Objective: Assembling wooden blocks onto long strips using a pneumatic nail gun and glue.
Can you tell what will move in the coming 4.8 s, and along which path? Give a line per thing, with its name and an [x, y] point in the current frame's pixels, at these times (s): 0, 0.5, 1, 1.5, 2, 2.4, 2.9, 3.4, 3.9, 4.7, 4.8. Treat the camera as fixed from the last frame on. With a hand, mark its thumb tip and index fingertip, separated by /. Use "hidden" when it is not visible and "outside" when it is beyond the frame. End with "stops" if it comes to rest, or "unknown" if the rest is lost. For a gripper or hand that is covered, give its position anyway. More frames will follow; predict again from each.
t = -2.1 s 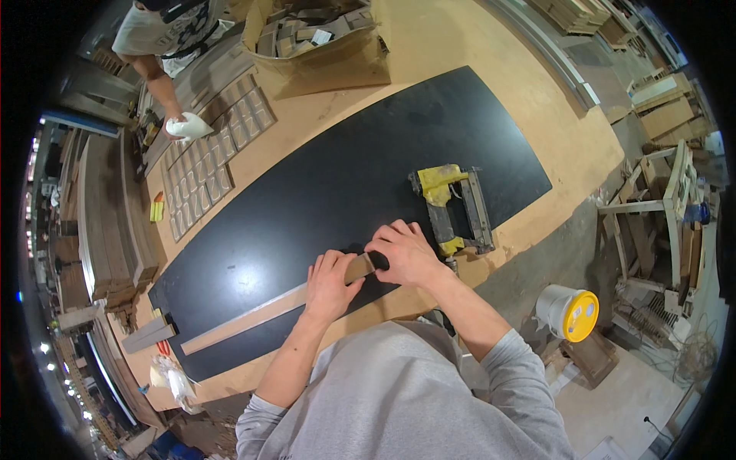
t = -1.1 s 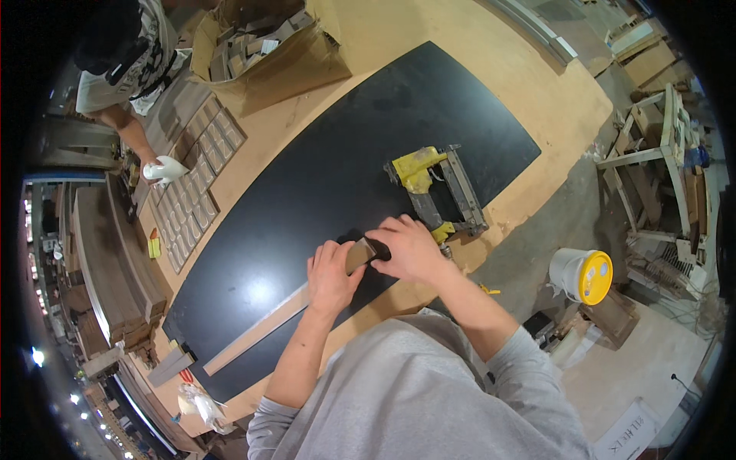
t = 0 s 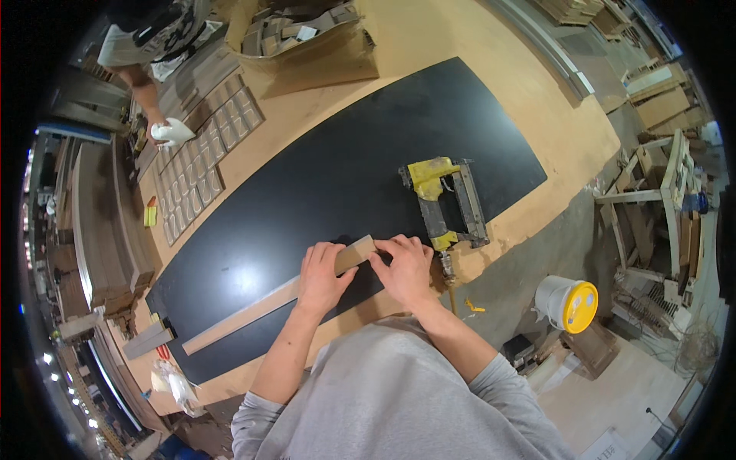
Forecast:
long wooden strip: [277, 299] [275, 301] [272, 302] [272, 302] [273, 301] [272, 302] [273, 302] [273, 302] [272, 303] [269, 307] [271, 313]
yellow pneumatic nail gun: [443, 200] [443, 200] [445, 193] [416, 249] [397, 248] [403, 258] [392, 261] [365, 262] [372, 270] [421, 187] [421, 187]
left hand: [351, 270]/[343, 247] [353, 269]/[345, 248] [356, 269]/[348, 248] [360, 268]/[352, 246] [362, 268]/[354, 247] [363, 267]/[355, 246] [363, 267]/[354, 246] [364, 267]/[355, 248] [364, 269]/[355, 246] [336, 286]/[326, 273] [338, 288]/[326, 280]
right hand: [373, 256]/[377, 246] [390, 233]/[390, 221] [422, 199]/[448, 154] [404, 264]/[394, 223] [387, 264]/[374, 225] [394, 275]/[381, 234] [385, 278]/[373, 231] [356, 282]/[347, 240] [367, 290]/[352, 247] [391, 243]/[386, 217] [385, 259]/[382, 239]

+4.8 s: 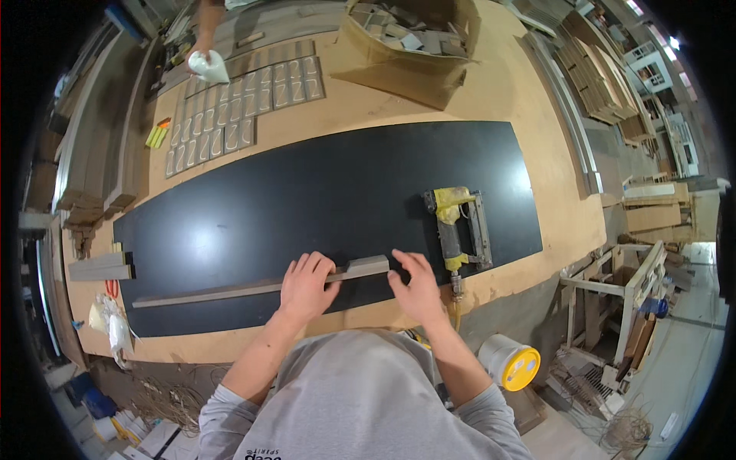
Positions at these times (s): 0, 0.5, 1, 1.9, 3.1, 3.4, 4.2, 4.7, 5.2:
long wooden strip: [258, 287] [255, 288] [234, 287] [238, 284] [220, 290] [220, 292] [204, 289] [192, 289] [172, 300]
small wooden block: [368, 264] [361, 270] [145, 309] hidden hidden hidden hidden hidden hidden
small wooden block: [246, 132] [246, 132] [246, 132] [246, 132] [246, 132] [259, 127] [290, 229] [241, 285] [210, 308]
left hand: [334, 285]/[327, 273] [340, 287]/[333, 276] [248, 286]/[268, 272] [265, 289]/[256, 265] [296, 287]/[284, 264] [295, 286]/[284, 265] [283, 260]/[280, 241] [253, 267]/[261, 260] [224, 272]/[231, 276]
right hand: [391, 273]/[394, 253] [369, 285]/[369, 257] [382, 282]/[374, 255] [460, 223]/[450, 217] [269, 159]/[284, 134] [280, 146]/[293, 127] [330, 236]/[328, 213] [298, 285]/[285, 259] [270, 304]/[246, 279]

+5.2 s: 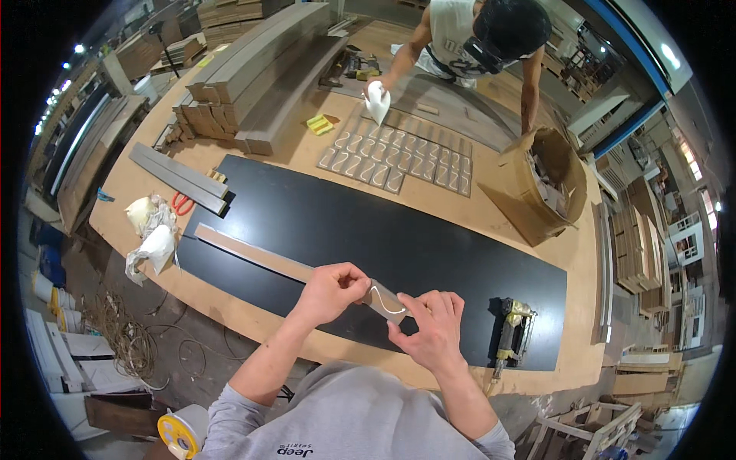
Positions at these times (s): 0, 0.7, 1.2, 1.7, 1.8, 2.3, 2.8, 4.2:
long wooden strip: [293, 270] [323, 280] [336, 287] [322, 289] [322, 290] [328, 291] [336, 293] [342, 296]
small wooden block: [386, 302] [435, 296] [455, 329] [426, 329] [426, 329] [426, 327] [425, 326] hidden
left hand: [367, 281]/[365, 287] [382, 308]/[382, 289] [408, 325]/[413, 307] [386, 329]/[397, 310] [383, 330]/[395, 310] [381, 328]/[395, 309] [376, 324]/[390, 306] [385, 324]/[397, 307]
right hand: [394, 324]/[401, 297] [434, 322]/[450, 297] [449, 343]/[460, 329] [413, 340]/[422, 320] [413, 339]/[421, 319] [411, 338]/[420, 319] [411, 335]/[420, 320] [397, 340]/[413, 327]

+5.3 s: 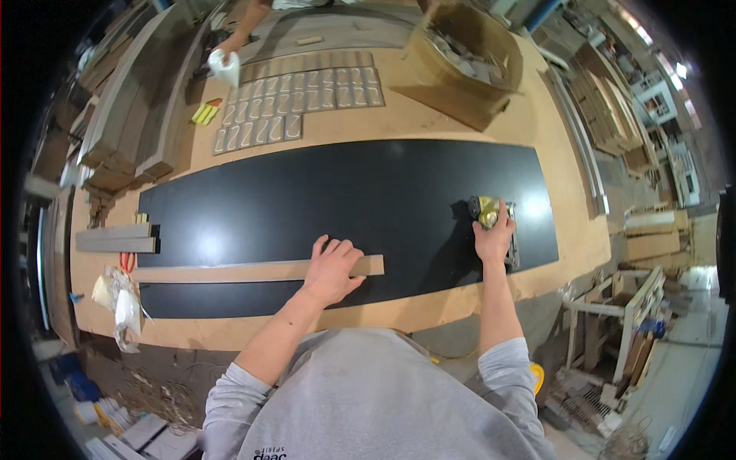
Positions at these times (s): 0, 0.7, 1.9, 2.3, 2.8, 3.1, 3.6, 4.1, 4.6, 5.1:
yellow pneumatic nail gun: [495, 225] [416, 270] [417, 283] [411, 283] [382, 276] [383, 276] [387, 284] [450, 233] stops
small wooden block: hidden hidden hidden hidden hidden hidden hidden [378, 270] [370, 261] [413, 271]
left hand: [360, 280]/[359, 257] [364, 282]/[365, 260] [366, 281]/[365, 259] [353, 283]/[351, 258] [355, 282]/[350, 261] [355, 282]/[350, 261] [355, 282]/[349, 260] [331, 285]/[330, 268] [328, 306]/[325, 304] [266, 273]/[276, 265]
right hand: [476, 224]/[501, 200] [404, 283]/[398, 247] [398, 297]/[398, 257] [392, 298]/[393, 255] [364, 295]/[364, 253] [365, 294]/[365, 250] [373, 301]/[369, 259] [422, 253]/[434, 217] [377, 275]/[374, 251] [425, 286]/[425, 260]

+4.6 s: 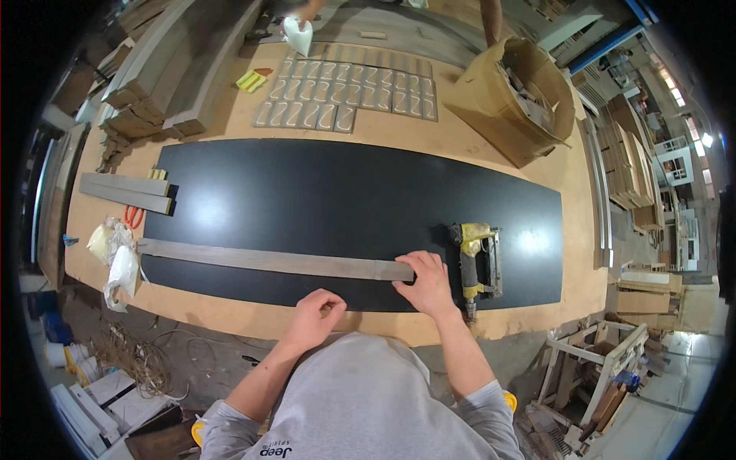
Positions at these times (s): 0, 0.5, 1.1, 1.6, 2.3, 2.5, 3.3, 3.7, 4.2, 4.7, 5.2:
long wooden strip: [274, 262] [283, 260] [322, 254] [306, 260] [587, 229] [577, 275] [592, 193] [592, 205] [594, 206] [598, 205] [598, 197]
small wooden block: hidden [156, 233] hidden hidden [635, 112] [605, 179] hidden hidden hidden hidden hidden
small wooden block: [394, 271] [439, 291] hidden hidden [492, 366] [527, 357] [588, 242] [587, 264] [592, 266] hidden hidden
left hand: [345, 308]/[342, 306] [288, 263]/[299, 257] [325, 251]/[326, 255] [281, 239]/[309, 251] [476, 295]/[480, 283] [408, 257]/[407, 238] [378, 267]/[373, 242] [383, 267]/[375, 241] [406, 267]/[391, 241] [388, 272]/[383, 249] [377, 267]/[373, 241]
right hand: [398, 286]/[400, 262] [443, 306]/[449, 282] [470, 310]/[460, 325] [444, 329]/[440, 327] [480, 366]/[494, 362] [518, 362]/[528, 360] [583, 252]/[590, 253] [583, 267]/[592, 275] [588, 268]/[592, 274] [573, 274]/[580, 279] [577, 249]/[587, 249]

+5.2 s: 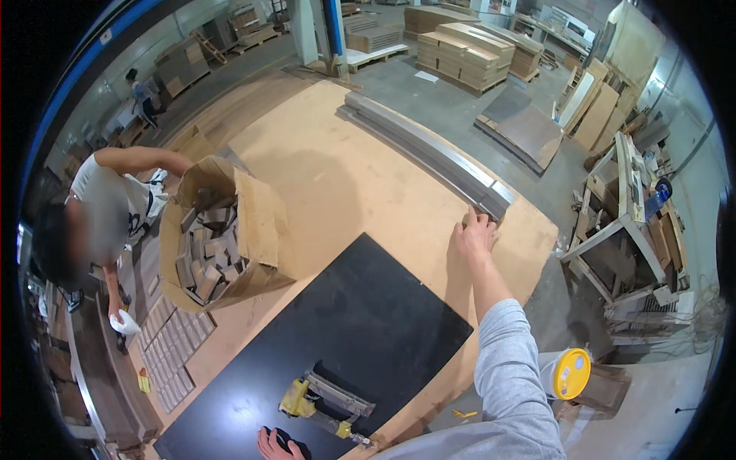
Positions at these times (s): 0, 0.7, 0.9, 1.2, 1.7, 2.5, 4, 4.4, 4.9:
long wooden strip: hidden hidden hidden hidden hidden hidden [116, 397] [231, 455] outside
left hand: [291, 443]/[272, 431] [293, 441]/[273, 431] [294, 442]/[274, 432] [302, 438]/[281, 427] [311, 425]/[292, 413] [208, 447]/[200, 442] outside/[256, 459] outside/[232, 451] outside
right hand: [460, 227]/[472, 209] [452, 210]/[460, 200] [453, 206]/[456, 205] [474, 217]/[473, 221] [600, 329]/[589, 314] [305, 433]/[297, 425] outside/[219, 450] [304, 458]/[286, 437] [317, 410]/[308, 390]

